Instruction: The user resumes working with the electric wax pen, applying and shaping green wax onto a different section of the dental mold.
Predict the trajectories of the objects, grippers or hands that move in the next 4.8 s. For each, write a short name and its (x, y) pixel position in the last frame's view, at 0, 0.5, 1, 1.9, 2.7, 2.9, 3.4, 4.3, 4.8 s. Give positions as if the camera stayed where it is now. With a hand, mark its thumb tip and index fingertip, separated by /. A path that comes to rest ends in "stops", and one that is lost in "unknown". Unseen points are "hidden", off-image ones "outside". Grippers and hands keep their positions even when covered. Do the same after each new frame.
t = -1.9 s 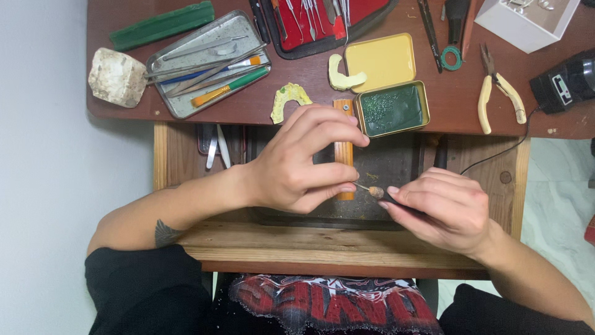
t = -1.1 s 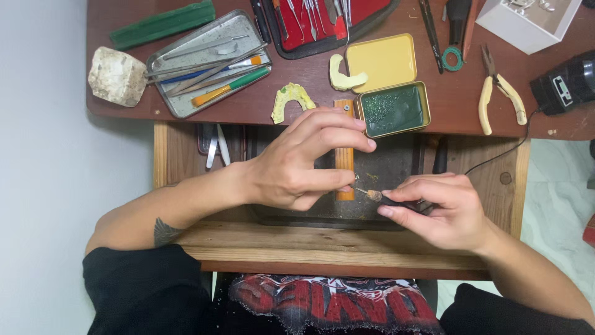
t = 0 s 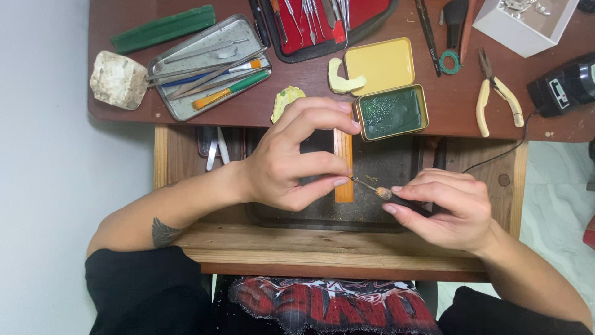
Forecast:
black electric wax pen: (418, 206) (419, 205) (418, 206) (414, 203) (412, 202) (412, 203) (409, 202) (397, 193) (399, 195)
left hand: (346, 174)/(346, 171) (346, 171)/(348, 168) (348, 175)/(352, 170) (350, 168)/(350, 167) (342, 168)/(344, 166) (342, 169)/(343, 168) (340, 169)/(336, 166) (317, 161)/(319, 160) (326, 161)/(330, 158)
right hand: (383, 207)/(398, 193) (385, 205)/(399, 192) (385, 205)/(398, 192) (379, 201)/(394, 192) (377, 200)/(392, 188) (377, 200)/(391, 189) (375, 201)/(388, 190) (378, 197)/(384, 182) (378, 198)/(388, 184)

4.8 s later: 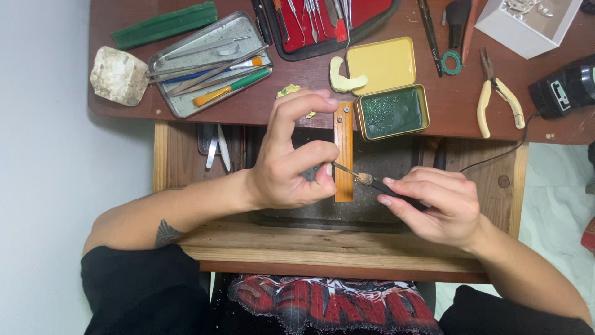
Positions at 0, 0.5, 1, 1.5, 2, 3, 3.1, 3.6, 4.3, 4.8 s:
black electric wax pen: (401, 195) (414, 192) (409, 194) (409, 195) (409, 195) (399, 178) (399, 178) (400, 179) (396, 174) (389, 175)
left hand: (327, 160)/(331, 157) (335, 163)/(344, 150) (341, 163)/(348, 159) (343, 163)/(349, 160) (342, 162)/(349, 161) (321, 142)/(324, 138) (322, 144)/(328, 138) (323, 145)/(328, 139) (341, 165)/(349, 141) (346, 147)/(337, 151)
right hand: (379, 198)/(389, 184) (390, 195)/(404, 178) (388, 198)/(400, 182) (386, 199)/(397, 182) (386, 200)/(397, 181) (400, 190)/(414, 175) (400, 192)/(415, 175) (402, 190)/(417, 176) (402, 186)/(415, 172) (401, 183)/(408, 171)

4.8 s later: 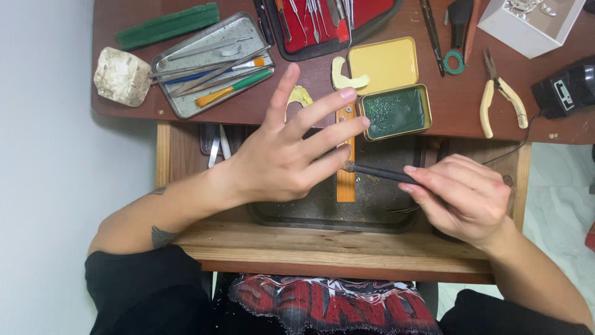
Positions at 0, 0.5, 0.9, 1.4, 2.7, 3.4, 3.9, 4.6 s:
black electric wax pen: (390, 175) (388, 175) (389, 176) (386, 171) (423, 156) (410, 169) (405, 174) (406, 169)
left hand: (347, 148)/(339, 151) (347, 150)/(347, 152) (344, 152)/(342, 156) (352, 144)/(339, 152) (319, 139)/(325, 142) (343, 160)/(344, 148) (344, 164)/(343, 151) (338, 145)/(338, 136)
right hand: (402, 183)/(410, 171) (400, 182)/(403, 171) (402, 185)/(405, 173) (400, 182)/(406, 170) (434, 165)/(439, 153) (408, 172)/(423, 164) (395, 177)/(411, 170) (406, 177)/(418, 163)

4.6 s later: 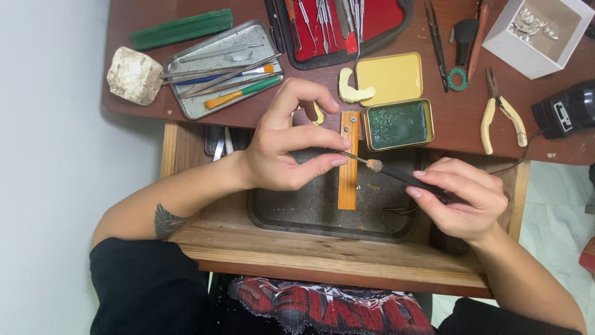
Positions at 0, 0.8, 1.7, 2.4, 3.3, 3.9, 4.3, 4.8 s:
black electric wax pen: (409, 180) (399, 178) (401, 192) (406, 202) (396, 233) (399, 228) (444, 195) (432, 194)
left hand: (345, 154)/(345, 145) (357, 174)/(356, 167) (358, 186)/(359, 173) (354, 196)/(361, 167) (358, 244)/(361, 211) (356, 239)/(340, 216) (352, 183)/(357, 162) (352, 184)/(357, 174)
right hand: (408, 187)/(421, 174) (401, 187)/(423, 170) (373, 194)/(382, 186) (375, 199)/(378, 194) (351, 234)/(349, 226) (351, 226)/(345, 223) (411, 196)/(420, 192) (400, 201)/(410, 179)

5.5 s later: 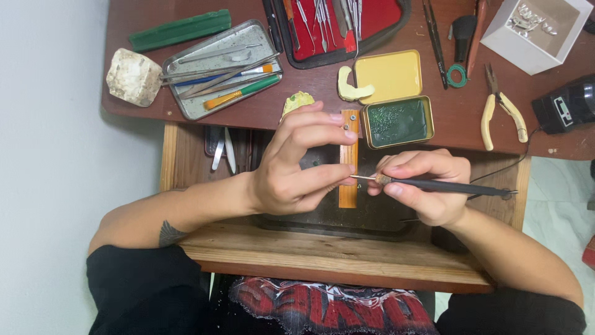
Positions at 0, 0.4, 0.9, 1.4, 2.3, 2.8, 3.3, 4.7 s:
black electric wax pen: (430, 185) (423, 185) (343, 180) (319, 158) (335, 156) (335, 156) (335, 157) (383, 155)
black wax pen power controller: (565, 105) (565, 105) (565, 105) (585, 102) hidden hidden (589, 96) (591, 92)
left hand: (352, 177)/(354, 169) (355, 172)/(355, 167) (338, 140)/(340, 145) (330, 146)/(358, 114) (347, 158)/(366, 143) (345, 158)/(366, 144) (350, 164)/(367, 149) (372, 161)/(366, 135)
right hand: (388, 189)/(390, 174) (378, 198)/(378, 171) unknown

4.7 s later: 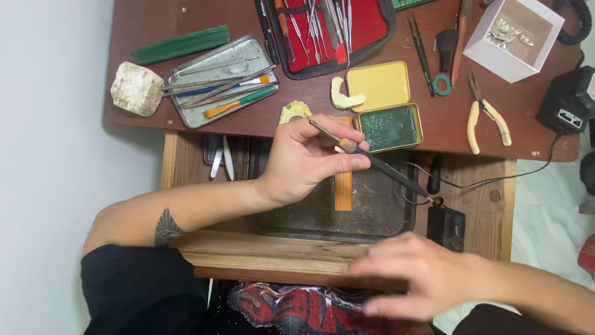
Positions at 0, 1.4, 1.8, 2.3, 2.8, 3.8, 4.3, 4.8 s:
black electric wax pen: (374, 161) (482, 136) (479, 138) (479, 136) (476, 135) stops
left hand: (364, 167)/(357, 142) (319, 124)/(319, 120) (296, 108)/(312, 102) (302, 109)/(309, 107) (300, 109)/(306, 105) (303, 111)/(305, 109) (297, 114)/(292, 93) (294, 114)/(287, 104)
right hand: (366, 311)/(347, 276) (450, 134)/(459, 122) (445, 135)/(453, 125) (443, 133)/(448, 123) (443, 128)/(448, 123) (439, 131)/(447, 124) (449, 133)/(451, 121) (445, 133)/(449, 121)

